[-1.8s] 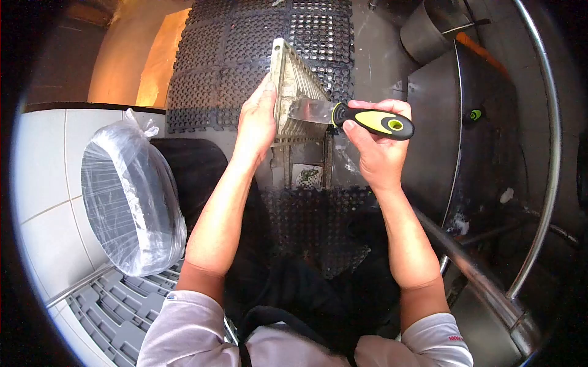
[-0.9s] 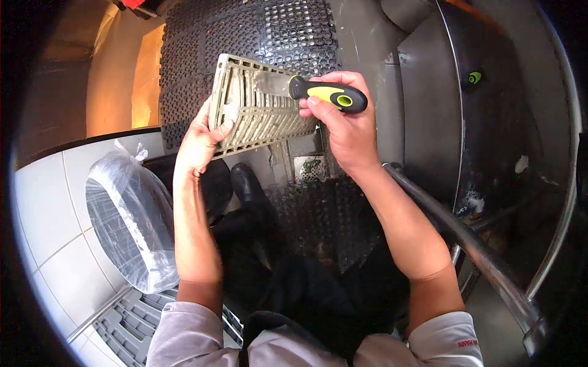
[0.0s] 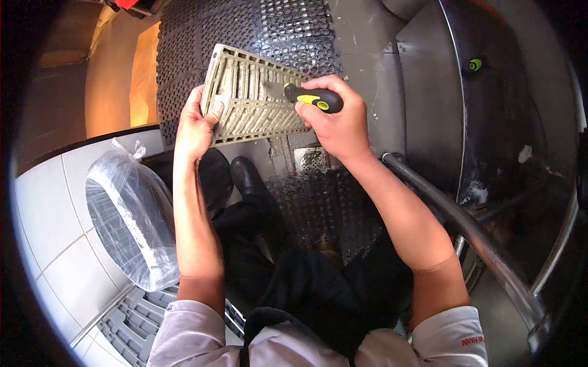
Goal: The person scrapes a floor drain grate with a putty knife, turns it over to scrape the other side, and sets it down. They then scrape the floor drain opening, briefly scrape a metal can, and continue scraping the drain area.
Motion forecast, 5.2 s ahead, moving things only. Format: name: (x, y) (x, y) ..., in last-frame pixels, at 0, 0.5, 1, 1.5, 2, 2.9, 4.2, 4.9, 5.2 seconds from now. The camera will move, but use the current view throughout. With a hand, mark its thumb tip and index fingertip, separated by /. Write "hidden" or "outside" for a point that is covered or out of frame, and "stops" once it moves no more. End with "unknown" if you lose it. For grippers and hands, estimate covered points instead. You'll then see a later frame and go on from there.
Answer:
putty knife with black and green handle: (301, 95) (301, 85) (293, 95) (289, 89) (289, 88) (298, 76) (280, 106) (283, 105) (286, 98)
left hand: (223, 100)/(220, 85) (228, 102)/(223, 80) (226, 101)/(220, 81) (225, 99)/(221, 81) (226, 96)/(222, 80) (233, 95)/(229, 78) stops
right hand: (301, 100)/(308, 88) (299, 95)/(309, 84) (297, 101)/(305, 91) (294, 98)/(302, 88) (296, 100)/(304, 87) (308, 84)/(319, 71) (295, 125)/(284, 96) (289, 118)/(286, 96) (296, 119)/(290, 92)

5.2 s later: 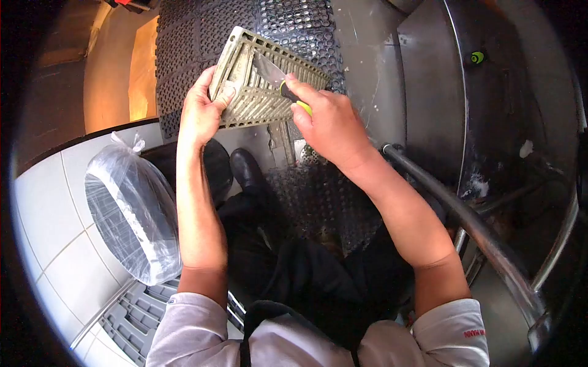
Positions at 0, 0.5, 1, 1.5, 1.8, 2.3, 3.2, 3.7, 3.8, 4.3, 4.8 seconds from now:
beige slotted drain grate: (265, 84) (267, 82) (265, 82) (267, 81) (269, 82) (284, 86) (274, 86) (277, 85) (275, 86) stops
putty knife with black and green handle: (286, 88) (284, 93) (287, 100) (288, 98) (281, 109) (292, 104) (275, 102) (275, 98) (278, 94) (286, 86) (290, 89)
left hand: (233, 89)/(228, 67) (236, 86)/(231, 63) (234, 90)/(228, 67) (236, 88)/(230, 66) (238, 86)/(232, 67) (254, 92)/(246, 71) (237, 87)/(233, 69) (242, 89)/(235, 70) stops
right hand: (297, 108)/(290, 81) (297, 107)/(291, 79) (304, 117)/(293, 92) (298, 112)/(293, 88) (283, 129)/(284, 107) (282, 123)/(279, 129) (289, 139)/(290, 103) (291, 137)/(288, 101) (288, 123)/(290, 89) (295, 117)/(298, 80) (304, 124)/(298, 90)

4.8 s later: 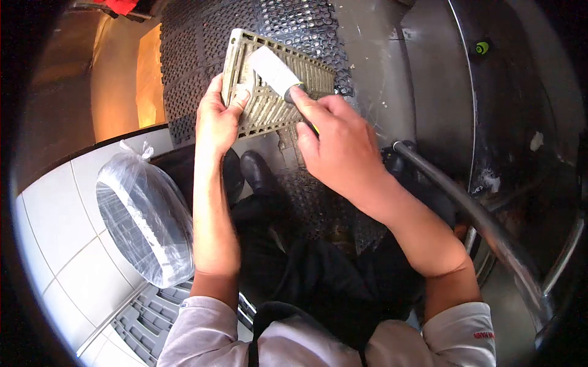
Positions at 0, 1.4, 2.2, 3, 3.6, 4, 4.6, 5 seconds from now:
beige slotted drain grate: (274, 87) (279, 61) (280, 59) (283, 58) (265, 85) (264, 83) (270, 81) (273, 84)
putty knife with black and green handle: (290, 91) (272, 100) (287, 97) (282, 97) (275, 78) (280, 74) (293, 60) (320, 59)
left hand: (247, 90)/(240, 72) (268, 88)/(255, 68) (277, 89)/(260, 69) (274, 89)/(261, 69) (242, 85)/(233, 74) (241, 86)/(233, 74) (252, 84)/(244, 70) (249, 91)/(240, 72)
right hand: (307, 126)/(299, 92) (273, 125)/(266, 111) (267, 128)/(282, 101) (278, 119)/(273, 106) (281, 109)/(289, 91) (297, 92)/(309, 78) (302, 76)/(313, 67) (358, 67)/(332, 71)

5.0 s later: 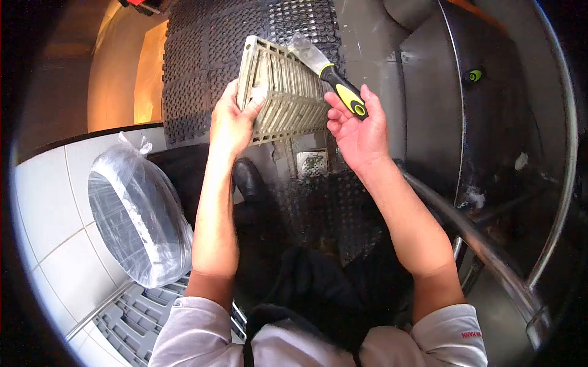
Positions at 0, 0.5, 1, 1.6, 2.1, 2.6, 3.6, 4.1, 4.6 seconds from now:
beige slotted drain grate: (283, 95) (288, 101) (295, 101) (288, 99) (274, 95) (271, 91) (276, 84) stops
putty knife with black and green handle: (331, 76) (315, 87) (321, 67) (354, 103) (312, 132) (300, 127) (292, 143) (294, 129) (294, 130)
left hand: (259, 98)/(253, 80) (262, 104)/(257, 85) (269, 106)/(265, 84) (257, 98)/(252, 84) (227, 91)/(228, 87) (226, 87)/(232, 83) (248, 90)/(243, 74) (251, 90)/(245, 73) (253, 91)/(247, 72)
right hand: (364, 87)/(340, 89) (346, 105)/(328, 110) (344, 95)/(344, 77) (361, 110)/(370, 102) (324, 139)/(329, 135) (312, 152)/(311, 128) (287, 150)/(285, 124) (292, 134)/(286, 113) (292, 134)/(287, 113)

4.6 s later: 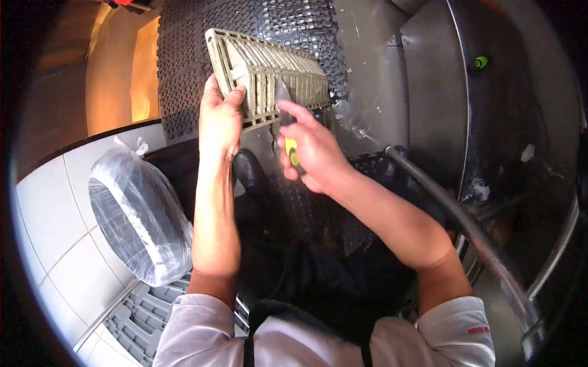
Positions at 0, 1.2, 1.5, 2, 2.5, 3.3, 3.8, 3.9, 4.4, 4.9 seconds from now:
putty knife with black and green handle: (288, 125) (284, 126) (282, 121) (318, 73) (308, 92) (307, 81) (310, 77) (304, 86) (302, 91) (273, 165)
left hand: (241, 86)/(235, 66) (240, 88)/(234, 69) (238, 90)/(231, 69) (236, 95)/(221, 68) (241, 89)/(225, 66) (243, 90)/(229, 65) (240, 89)/(229, 67) (241, 87)/(229, 65) (240, 88)/(230, 68) (230, 80)/(232, 69)
right hand: (285, 130)/(280, 106) (280, 134)/(278, 112) (278, 134)/(278, 108) (294, 115)/(300, 79) (293, 112)/(294, 84) (302, 83)/(312, 69) (308, 78)/(321, 66) (299, 90)/(310, 78) (301, 88)/(312, 77) (271, 175)/(273, 155)

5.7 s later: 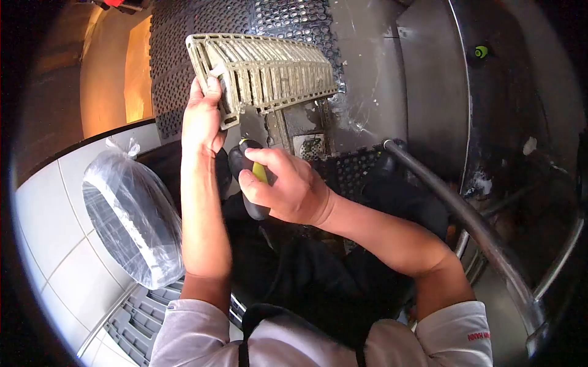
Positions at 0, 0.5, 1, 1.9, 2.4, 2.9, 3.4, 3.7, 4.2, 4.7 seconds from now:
beige slotted drain grate: (265, 70) (276, 61) (274, 80) (254, 97) (248, 84) (268, 49) (326, 28) (336, 8) outside (312, 104)
putty knife with black and green handle: (253, 158) (268, 139) (365, 65) (351, 59) (336, 59) (382, 167) (473, 171) (492, 166) (157, 84) (234, 179)
left hand: (213, 75)/(221, 64) (237, 82)/(236, 72) (240, 110)/(231, 83) (219, 113)/(218, 87) (243, 94)/(236, 78) (284, 75)/(261, 67) (349, 65)/(322, 51) (357, 36)/(340, 19) outside (321, 43)/(341, 53)
right hand: (253, 185)/(246, 179) (266, 162)/(264, 146) (369, 50)/(371, 51) (367, 45)/(365, 47) (360, 44)/(356, 48) (411, 167)/(410, 162) (489, 179)/(478, 171) (519, 167)/(488, 171) (163, 114)/(176, 106) (210, 195)/(222, 191)

